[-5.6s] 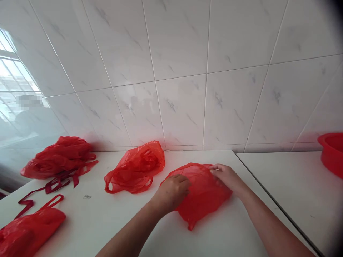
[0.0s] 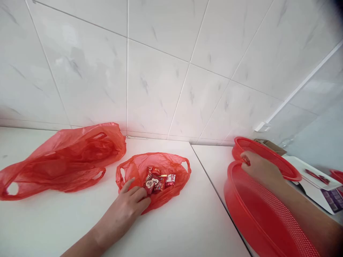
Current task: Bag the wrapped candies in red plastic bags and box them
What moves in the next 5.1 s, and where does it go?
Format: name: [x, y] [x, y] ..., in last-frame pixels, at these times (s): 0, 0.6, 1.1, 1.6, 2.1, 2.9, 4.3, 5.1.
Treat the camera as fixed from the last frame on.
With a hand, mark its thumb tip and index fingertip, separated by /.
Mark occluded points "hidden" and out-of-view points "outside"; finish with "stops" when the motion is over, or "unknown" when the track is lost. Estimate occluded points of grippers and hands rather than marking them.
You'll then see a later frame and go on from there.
red plastic bag: [155, 178] [153, 182] [155, 184] [159, 174] [159, 186] [171, 190] [169, 190] [75, 221]
red wrapped candy: [246, 161] [150, 174] [150, 176] hidden hidden hidden hidden hidden
left hand: [142, 200]/[146, 210] [142, 202]/[146, 211] [126, 171]/[120, 160] [119, 130]/[114, 114] [153, 128]/[148, 135] [165, 161]/[167, 163] [165, 229]/[157, 215] [45, 198]/[91, 180]
right hand: [244, 162]/[242, 160] [174, 161]/[173, 152] [183, 163]/[188, 169] [209, 123]/[209, 122] [199, 135]/[183, 140] [177, 143]/[163, 150] [172, 156]/[169, 151] [174, 159]/[173, 157]

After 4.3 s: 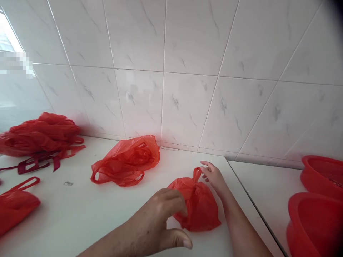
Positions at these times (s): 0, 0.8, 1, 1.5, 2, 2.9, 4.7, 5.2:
red plastic bag: [197, 204] [129, 205] [92, 181] [43, 186] stops
red plastic bag: hidden hidden hidden hidden [144, 175] [189, 179] [185, 189] [188, 195]
left hand: [192, 243]/[184, 225] [114, 184]/[137, 178] [67, 171]/[89, 158] [102, 173]/[110, 159] [142, 176]/[146, 178] [157, 190]/[160, 193] unknown
right hand: [202, 169]/[200, 164] [205, 172]/[204, 171] [205, 172]/[204, 171] [204, 174]/[203, 171] [192, 175]/[191, 174] [210, 168]/[212, 169] [214, 166]/[215, 172] [195, 192]/[198, 197]

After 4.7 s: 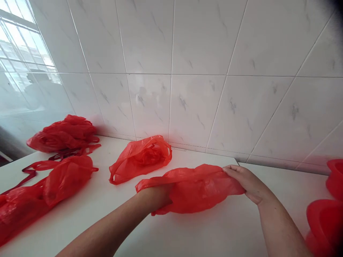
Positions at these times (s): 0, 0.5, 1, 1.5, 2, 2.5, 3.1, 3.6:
red plastic bag: [193, 188] [195, 193] [195, 194] [198, 191] [203, 195] [194, 203] [195, 199] [200, 193]
right hand: [222, 166]/[223, 173] [203, 191]/[206, 197] [201, 190]/[199, 193] [207, 187]/[202, 184] [214, 175]/[215, 183] [198, 201]/[193, 194] [208, 171]/[207, 175] [238, 169]/[234, 172]

